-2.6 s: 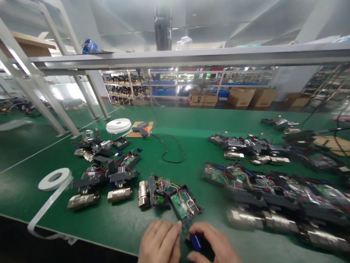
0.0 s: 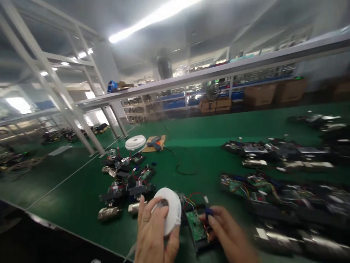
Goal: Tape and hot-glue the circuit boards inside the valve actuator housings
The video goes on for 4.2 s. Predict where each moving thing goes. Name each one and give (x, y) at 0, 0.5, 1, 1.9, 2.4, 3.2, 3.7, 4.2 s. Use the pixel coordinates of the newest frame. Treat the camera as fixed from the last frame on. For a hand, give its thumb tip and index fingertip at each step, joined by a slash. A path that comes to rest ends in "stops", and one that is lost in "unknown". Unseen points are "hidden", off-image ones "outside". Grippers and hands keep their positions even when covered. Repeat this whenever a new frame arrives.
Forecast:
white tape roll: (166, 210) (187, 202) (187, 202) (162, 200) (153, 190) (152, 184) stops
valve actuator with open black housing: (191, 221) (191, 221) (191, 221) (191, 221) (191, 221) (184, 211) (184, 211) (185, 206)
small blue battery: (209, 213) (207, 216) (207, 216) (212, 211) (207, 221) (196, 235) (200, 239) (201, 234)
left hand: (167, 224)/(168, 209) (191, 217)/(193, 203) (191, 218)/(193, 204) (172, 211)/(167, 198) (162, 199)/(162, 184) (200, 235)/(192, 216) (200, 237)/(198, 235) (199, 240)/(196, 236)
right hand: (211, 215)/(206, 214) (209, 219)/(204, 219) (210, 220)/(203, 218) (210, 211)/(208, 216) (210, 221)/(205, 221) (201, 233)/(194, 234) (205, 236)/(196, 234) (209, 227)/(206, 232)

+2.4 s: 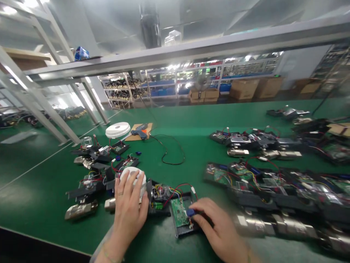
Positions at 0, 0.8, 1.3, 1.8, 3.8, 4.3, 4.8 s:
white tape roll: (133, 183) (133, 177) (133, 177) (133, 177) (90, 208) (98, 205) (106, 201)
valve actuator with open black housing: (169, 205) (168, 203) (168, 204) (169, 201) (189, 180) stops
valve actuator with open black housing: (116, 181) (116, 181) (116, 181) (116, 181) (124, 185) (128, 196) (138, 190)
small blue battery: (191, 213) (180, 230) (184, 234) (185, 229) (197, 164) stops
left hand: (144, 193)/(144, 177) (183, 227)/(176, 209) (182, 229)/(180, 227) (181, 234)/(179, 228) (85, 216)/(81, 203) unknown
right hand: (194, 214)/(189, 214) (184, 225)/(177, 226) (188, 228)/(179, 226) (193, 219)/(189, 223) (135, 201)/(133, 195) (141, 183)/(138, 183) (147, 203)/(151, 201)

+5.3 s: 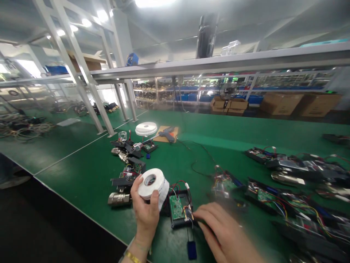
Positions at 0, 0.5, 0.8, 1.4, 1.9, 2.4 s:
white tape roll: (152, 184) (139, 227) (139, 231) (141, 229) (144, 233) (171, 195)
valve actuator with open black housing: (174, 207) (166, 200) stops
small blue battery: (192, 250) (192, 250) (192, 250) (174, 227) (189, 207) (190, 204)
left hand: (153, 189)/(140, 179) (143, 243)/(131, 224) (141, 248)/(140, 234) (147, 236)/(145, 227) (148, 244)/(146, 231) (175, 208)/(175, 196)
right hand: (201, 224)/(189, 219) (182, 250)/(174, 242) (174, 239)/(170, 237) (181, 231)/(174, 226) (191, 213)/(187, 210) (192, 212)/(188, 209)

